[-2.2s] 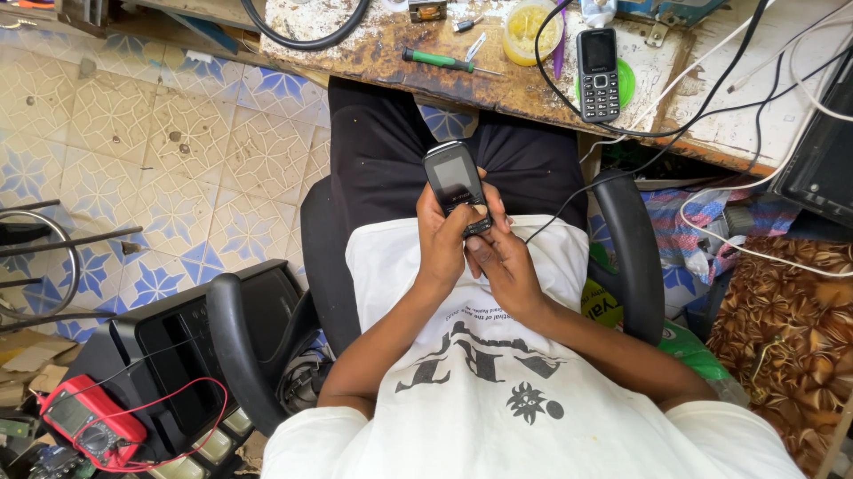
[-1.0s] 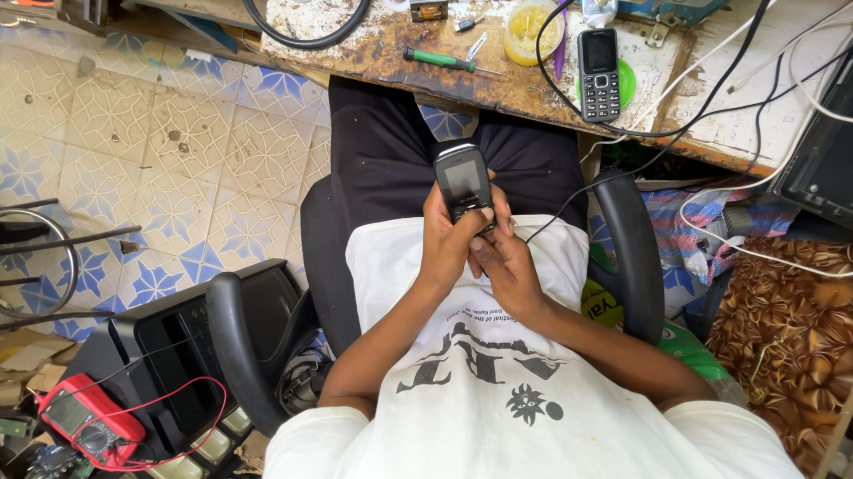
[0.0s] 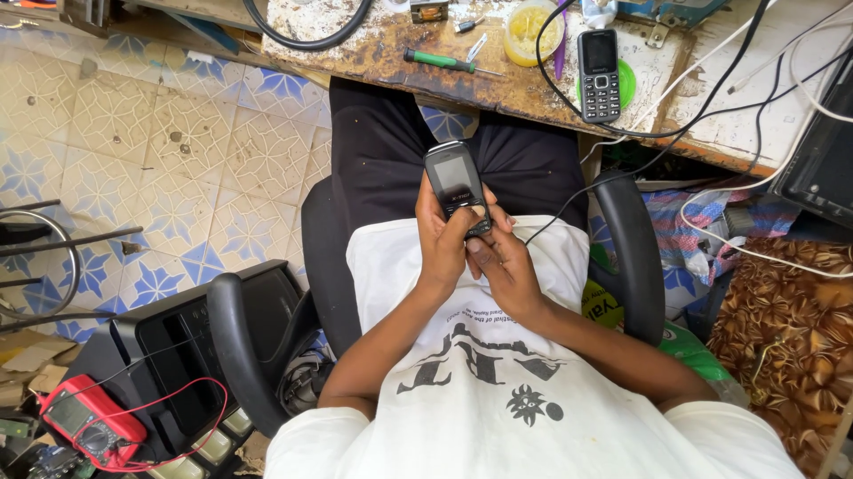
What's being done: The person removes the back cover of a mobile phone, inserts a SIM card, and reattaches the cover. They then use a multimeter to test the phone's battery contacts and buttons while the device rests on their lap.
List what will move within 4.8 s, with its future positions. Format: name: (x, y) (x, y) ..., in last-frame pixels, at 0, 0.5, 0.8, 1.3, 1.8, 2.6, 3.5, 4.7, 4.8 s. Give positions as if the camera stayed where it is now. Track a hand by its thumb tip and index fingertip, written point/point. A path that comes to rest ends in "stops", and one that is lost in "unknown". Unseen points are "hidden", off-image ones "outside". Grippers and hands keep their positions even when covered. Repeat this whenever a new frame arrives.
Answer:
black keypad phone with open back: (456, 186) (456, 186) (457, 185) (454, 186) (454, 187) (464, 179) (423, 182) (377, 178) (375, 176)
red phone battery: hidden hidden hidden hidden hidden hidden (431, 210) (453, 64) (448, 63)
thin black charging cable: (553, 218) (553, 218) (553, 218) (553, 218) (553, 218) (553, 217) (479, 265) (455, 223) (452, 224)
left hand: (477, 209)/(469, 177) (481, 208)/(469, 177) (481, 207)/(470, 178) (481, 209)/(469, 178) (480, 208)/(468, 179) (484, 191)/(479, 166) (394, 168)/(440, 166) (343, 159)/(322, 146) (337, 168)/(312, 153)
right hand: (474, 240)/(464, 255) (473, 239)/(461, 251) (474, 239)/(461, 247) (474, 240)/(457, 241) (473, 241)/(459, 246) (477, 229)/(475, 233) (416, 176)/(426, 176) (399, 79)/(413, 59) (392, 84)/(406, 61)

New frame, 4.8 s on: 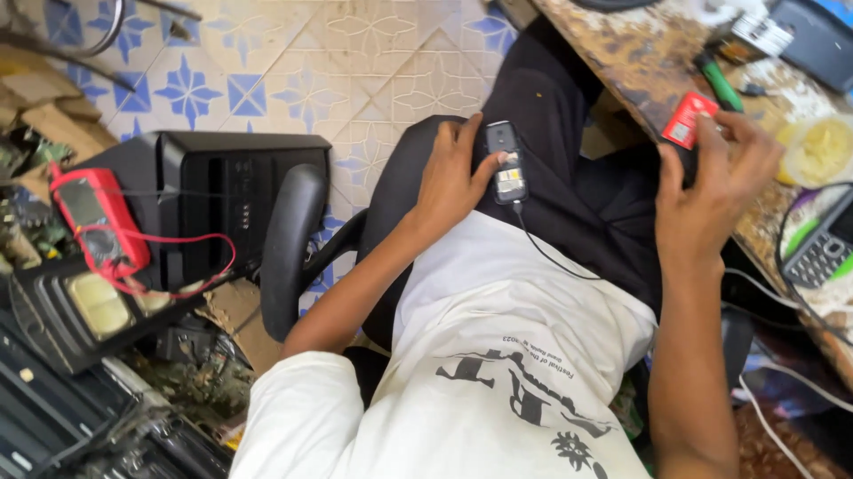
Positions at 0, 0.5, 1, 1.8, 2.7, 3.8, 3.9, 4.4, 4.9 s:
red digital multimeter: (100, 222) (100, 222) (85, 222) (83, 231) (496, 338) (462, 313) (460, 310) (428, 236) (460, 231)
red multimeter probe: hidden hidden hidden hidden hidden (491, 271) (485, 263) (389, 185) (420, 186)
black multimeter probe: hidden hidden hidden hidden hidden (578, 336) (588, 318) (657, 305) (652, 301)
left hand: (501, 156)/(479, 115) (148, 154)/(121, 144) (125, 211)/(26, 229) (105, 209)/(26, 208) (487, 375)/(504, 284) (487, 294)/(466, 279) (482, 283)/(460, 274) (408, 206)/(411, 202) (445, 201)/(426, 220)
right hand: (665, 147)/(688, 123) (572, 210)/(577, 190) (589, 244)/(587, 230) (584, 284)/(586, 269) (508, 356)/(518, 328) (645, 339)/(611, 355) (660, 339)/(627, 358) (679, 328)/(656, 310) (525, 184)/(534, 191)

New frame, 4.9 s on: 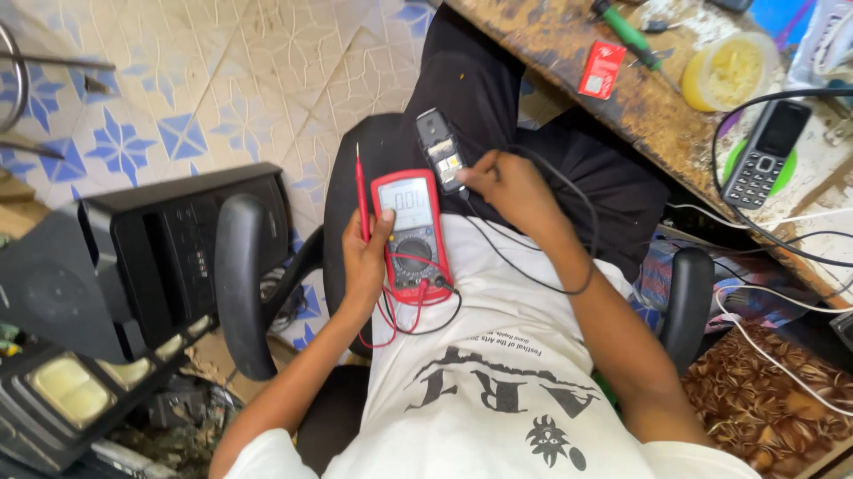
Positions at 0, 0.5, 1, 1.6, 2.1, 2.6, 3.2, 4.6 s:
black keypad phone with open back: (441, 150) (597, 147) (643, 108) stops
red digital multimeter: (412, 237) (457, 214) (468, 197) stops
red multimeter probe: (361, 200) (419, 161) (444, 151) (542, 189) (635, 270) (614, 276) (594, 245) (627, 129)
black multimeter probe: (610, 267) (612, 261) (670, 182) (696, 208) (691, 262) (700, 248) (716, 268) (750, 146)
thin black charging cable: (513, 241) (573, 278) (597, 249) (627, 212) stops
left hand: (390, 209)/(376, 233) (445, 188)/(420, 205) (455, 173)/(427, 186) (516, 243)/(541, 214) (608, 254)/(659, 277) (609, 278)/(636, 264) (633, 245)/(626, 221) (667, 125)/(663, 122)
right hand: (468, 173)/(479, 177) (618, 182)/(606, 185) (655, 139)/(634, 153) (702, 162)/(679, 167) (652, 240)/(636, 229) (781, 256)/(768, 196) (696, 245)/(707, 246) (691, 133)/(672, 139)

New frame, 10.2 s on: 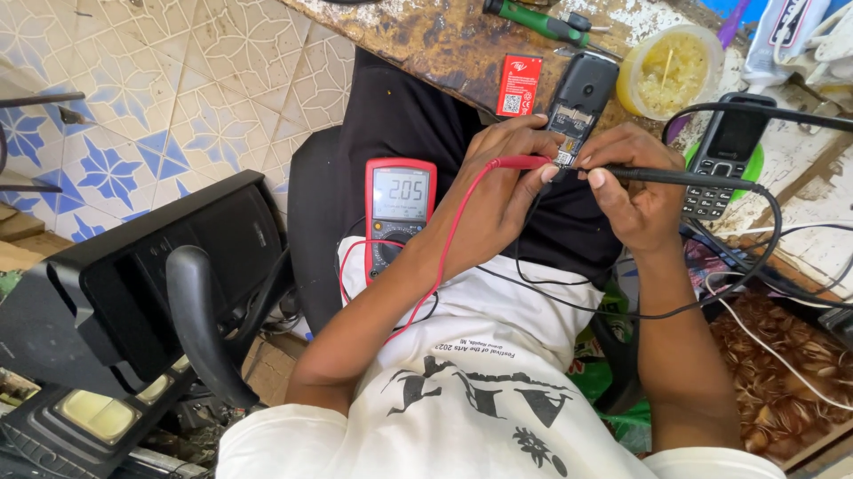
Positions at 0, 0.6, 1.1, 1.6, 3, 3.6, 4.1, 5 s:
red multimeter probe: (522, 162) (495, 205) (391, 247) (324, 143) (426, 135) (441, 125) (449, 116) (457, 120)
black multimeter probe: (666, 177) (677, 272) (580, 365) (496, 123) (603, 225) (654, 191) (626, 180) (623, 182)
left hand: (551, 170)/(557, 156) (543, 216)/(552, 198) (428, 259)/(441, 233) (367, 147)/(375, 117) (480, 148)/(485, 123) (497, 142)/(496, 123) (509, 137)/(507, 122) (511, 141)/(518, 133)
right hand: (591, 166)/(583, 168) (588, 221)/(583, 207) (541, 244)/(532, 235) (511, 115)/(528, 49) (542, 112)/(531, 87) (577, 77)/(556, 105) (555, 76)/(554, 104) (550, 80)/(559, 107)

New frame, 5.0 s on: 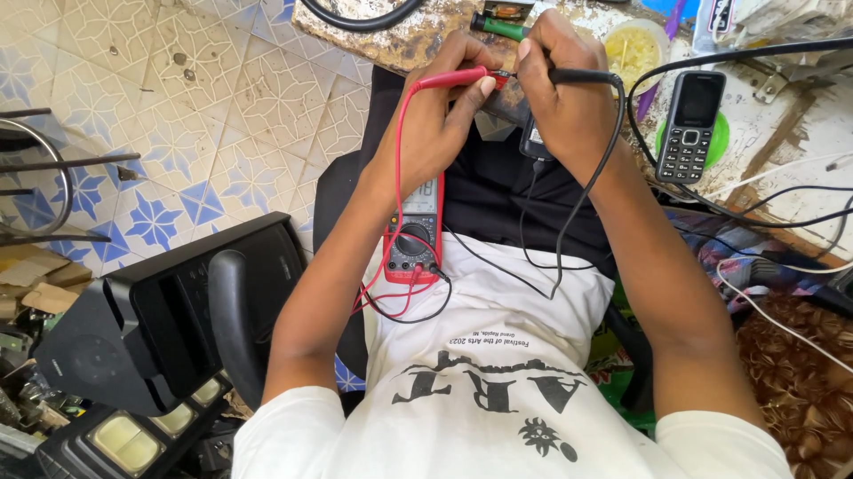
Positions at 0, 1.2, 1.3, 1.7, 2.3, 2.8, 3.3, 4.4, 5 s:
black keypad phone with open back: (532, 136) (532, 136) (532, 136) (532, 136) (573, 146) (587, 188) (584, 199) (537, 199) (525, 203)
red phone battery: (498, 81) (523, 223) (558, 186) (578, 142) (577, 164) (564, 207) (556, 209) (544, 191) hidden
red multimeter probe: (452, 79) (469, 283) stops
black multimeter probe: (570, 76) hidden hidden (445, 324) (445, 324) hidden hidden hidden hidden
thin black charging cable: (532, 263) (532, 263) (532, 263) (532, 263) (536, 274) (545, 303) (546, 308) (643, 293) (635, 284)
left hand: (492, 79)/(498, 78) (499, 295)/(518, 291) (493, 281)/(519, 283) (508, 164)/(513, 167) (556, 186)/(565, 173) (562, 238)/(579, 211) (559, 252)/(571, 222) (555, 262)/(548, 224) (518, 229)/(510, 187)
right hand: (521, 46)/(534, 74) (545, 204)/(529, 189) (580, 171)/(572, 147) (598, 144)/(609, 118) (607, 167)/(613, 142) (593, 214)/(595, 191) (590, 221)/(594, 196) (576, 252)/(568, 214) (564, 230)/(539, 205)

